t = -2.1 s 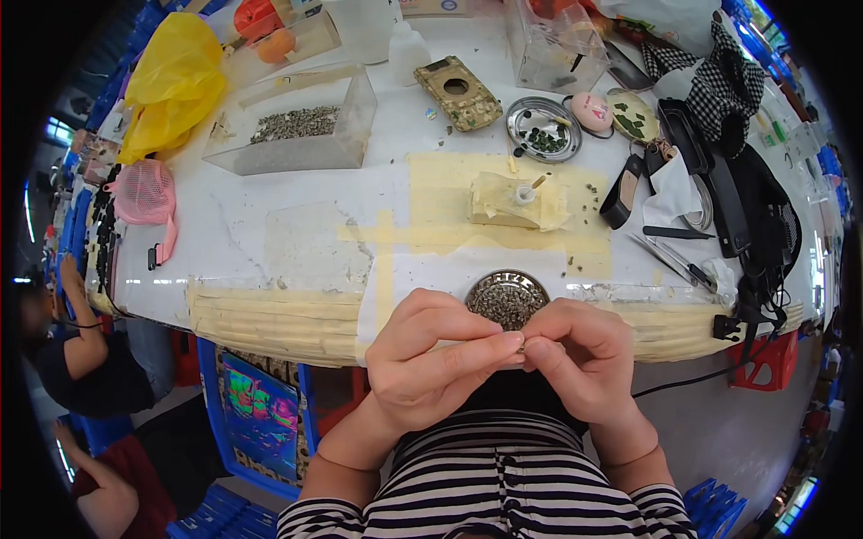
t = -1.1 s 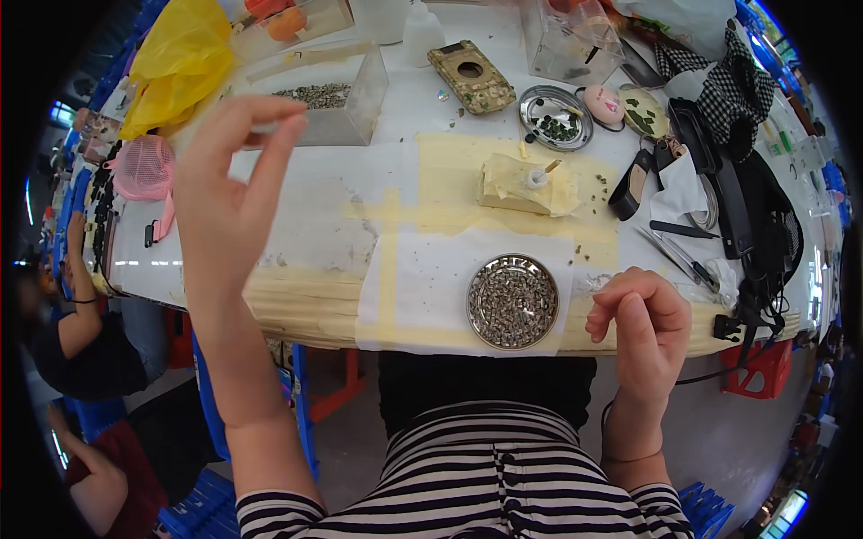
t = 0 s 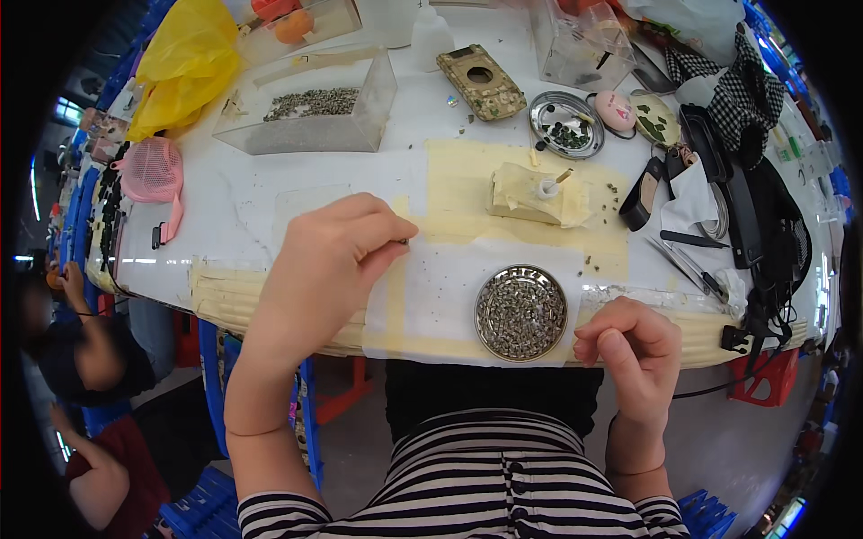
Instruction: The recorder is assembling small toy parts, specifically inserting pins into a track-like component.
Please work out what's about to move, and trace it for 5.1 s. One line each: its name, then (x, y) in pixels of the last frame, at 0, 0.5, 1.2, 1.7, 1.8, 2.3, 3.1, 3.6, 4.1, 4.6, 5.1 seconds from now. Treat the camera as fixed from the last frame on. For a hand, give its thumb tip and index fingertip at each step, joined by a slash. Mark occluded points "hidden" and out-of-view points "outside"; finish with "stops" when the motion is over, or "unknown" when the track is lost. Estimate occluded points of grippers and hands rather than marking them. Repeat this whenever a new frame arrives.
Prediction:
blue plastic tray of toy tank hulls: (227, 377) (227, 377) (227, 377) (227, 377) (227, 377) (227, 377) (227, 377) (227, 377) (229, 407) (253, 438) (249, 450)
orange plastic stool: (345, 391) (345, 391) (345, 391) (345, 391) (345, 391) (345, 391) (345, 391) (345, 391) (260, 391) (291, 431) (291, 442)
tiny olive track link: hidden hidden (450, 298) (493, 300) (495, 300) (494, 294) (577, 304) (610, 329) (596, 334) (582, 412) (579, 450)
left hand: (394, 248)/(403, 230) (394, 264)/(405, 235) (437, 298)/(437, 281) (473, 304)/(482, 287) (477, 307)/(486, 287) (488, 307)/(483, 285) (392, 349)/(396, 330) (327, 400)/(330, 392) (315, 392)/(313, 380) stops
right hand: (598, 332)/(582, 333) (572, 338)/(559, 338) (511, 330)/(510, 313) (501, 302)/(504, 287) (503, 304)/(507, 289) (514, 310)/(503, 280) (572, 298)/(575, 289) (611, 327)/(599, 311) (591, 334)/(588, 326) (581, 409)/(576, 403) (580, 441)/(572, 446)

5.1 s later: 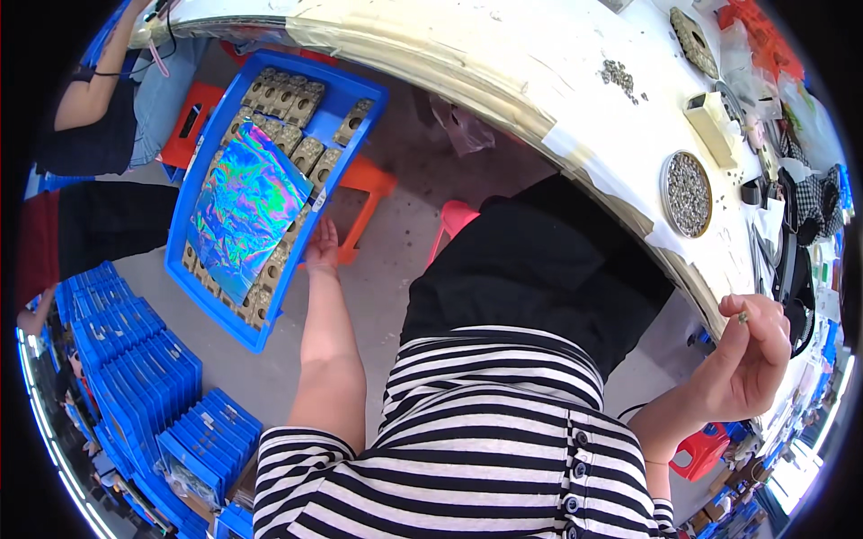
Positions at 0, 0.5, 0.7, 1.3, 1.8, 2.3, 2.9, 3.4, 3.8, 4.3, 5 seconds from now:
blue plastic tray of toy tank hulls: (259, 199) (262, 188) (259, 196) (264, 198) (267, 226) (278, 289) (288, 310) (287, 307) (280, 296) stops
orange plastic stool: (353, 205) (359, 191) (358, 195) (362, 198) (366, 205) (371, 235) (330, 218) (339, 216) (344, 212) (374, 214) (328, 222)
tiny olive track link: (743, 317) (738, 270) (739, 263) (741, 298) (725, 287) (654, 232) (539, 149) hidden hidden hidden hidden
left hand: (303, 228)/(310, 218) (301, 234)/(308, 222) (295, 237)/(302, 226) (293, 233)/(297, 219) (271, 282)/(275, 269) (278, 318)/(283, 307) (310, 346)/(316, 337) (303, 352)/(309, 344) (279, 386)/(284, 382) (370, 161)/(360, 159) (397, 244)/(382, 242)
right hand: (737, 312)/(747, 304) (732, 272)/(740, 259) (733, 265)/(740, 251) (735, 295)/(746, 283) (718, 284)/(731, 269) (653, 230)/(659, 211) (544, 152)/(536, 127) (711, 129)/(714, 120) (690, 117)/(691, 112) (722, 185)/(725, 175) (722, 225)/(730, 208)

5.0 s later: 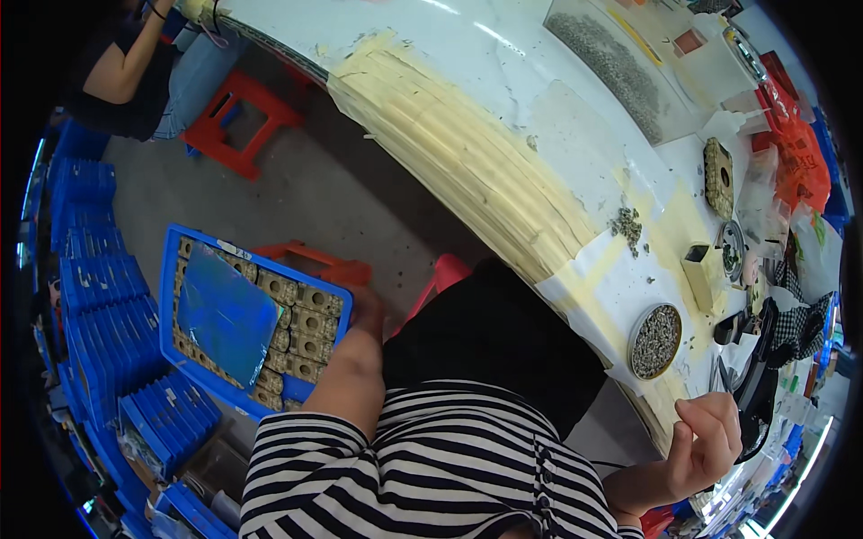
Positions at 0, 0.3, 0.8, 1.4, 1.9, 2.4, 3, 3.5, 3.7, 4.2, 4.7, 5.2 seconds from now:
orange plastic stool: (316, 264) (313, 263) (318, 265) (316, 281) (291, 276) (291, 276) (291, 276) (291, 276) (291, 276) (291, 276) (291, 276) (289, 265)
left hand: (374, 304)/(361, 298) (368, 309)/(355, 302) (375, 321)/(360, 315) (396, 335)/(395, 334) (418, 348)/(413, 320) (377, 334)/(382, 301) (281, 283)/(308, 254) (297, 244)/(331, 226) (296, 237)/(328, 218) (270, 293)/(292, 261) (369, 452)/(374, 441) (285, 368)/(289, 357)
right hand: (666, 423)/(684, 405) (655, 413)/(674, 393) (616, 413)/(639, 385) (533, 388)/(537, 373) (441, 356)/(438, 348) (395, 160)/(402, 166) (408, 156)/(413, 156) (406, 151)/(410, 151) (406, 151)/(410, 150) (426, 174)/(429, 172) (308, 174)/(307, 174) (329, 371)/(327, 370)

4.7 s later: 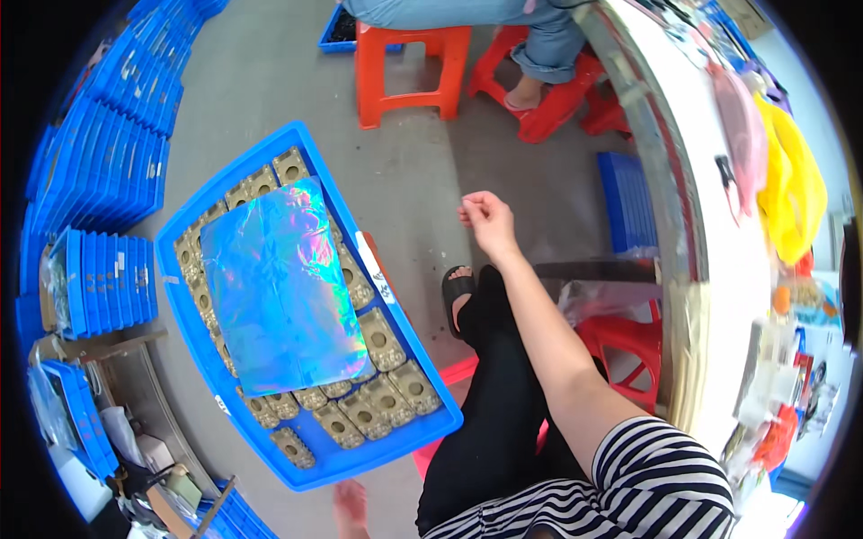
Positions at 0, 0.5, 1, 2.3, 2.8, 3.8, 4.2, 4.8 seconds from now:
blue plastic tray of toy tank hulls: (299, 307) (302, 322) (303, 342) (373, 281) (383, 280) (568, 438) stops
orange plastic stool: (371, 249) (381, 268) hidden (483, 387) (493, 403) outside outside hidden
left hand: (330, 478)/(339, 470) (294, 358)/(298, 343) (298, 390)/(304, 372) (424, 375)/(424, 367) (424, 375)/(421, 369) (522, 436)/(527, 418) (720, 505)/(729, 495) (707, 491)/(715, 489)
right hand: (473, 204)/(470, 202) (418, 444)/(415, 442) (402, 484)/(399, 480) (537, 489)/(538, 482) outside outside outside outside

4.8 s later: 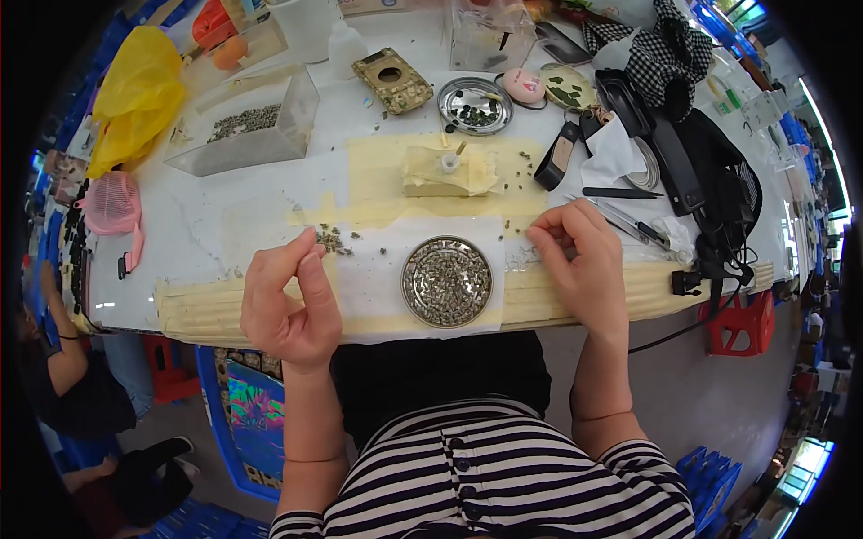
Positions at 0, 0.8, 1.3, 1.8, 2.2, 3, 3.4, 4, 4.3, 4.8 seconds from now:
left hand: (302, 255)/(305, 232) (319, 260)/(318, 238) (323, 261)/(323, 240) (318, 266)/(321, 239) (321, 266)/(321, 245) (320, 267)/(319, 245) (319, 265)/(320, 244) outside outside outside
right hand: (536, 236)/(547, 233) (557, 230)/(560, 227) (544, 240)/(551, 236) (556, 210)/(562, 205) (564, 204)/(569, 195) (546, 243)/(555, 237) (550, 204)/(555, 201) (557, 196)/(563, 192) (553, 191)/(559, 182) (554, 185)/(561, 180)

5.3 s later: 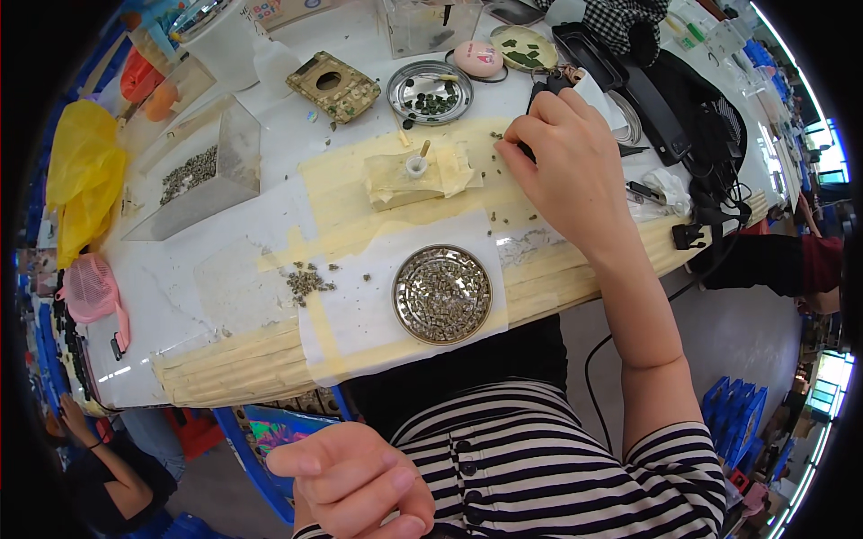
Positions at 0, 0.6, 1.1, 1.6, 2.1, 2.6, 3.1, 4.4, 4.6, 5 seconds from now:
tiny olive track link: hidden hidden (447, 297) (417, 293) (429, 298) (436, 309) (392, 308) (420, 304) (419, 305) (437, 304)
left hand: (409, 521)/(405, 519) (402, 412)/(388, 401) (428, 327)/(438, 295) (406, 306)/(417, 288) (422, 306)/(420, 293) (426, 314)/(424, 304) (389, 318)/(392, 305) (414, 310)/(421, 298) (413, 311)/(422, 301) (423, 311)/(433, 298)
right hand: (513, 145)/(524, 146) (516, 139)/(525, 140) (473, 308)/(479, 287) (459, 313)/(432, 291) (450, 297)/(446, 286) (453, 306)/(449, 295) (563, 219)/(568, 208) (465, 292)/(452, 277) (465, 299)/(454, 282) (460, 296)/(445, 287)

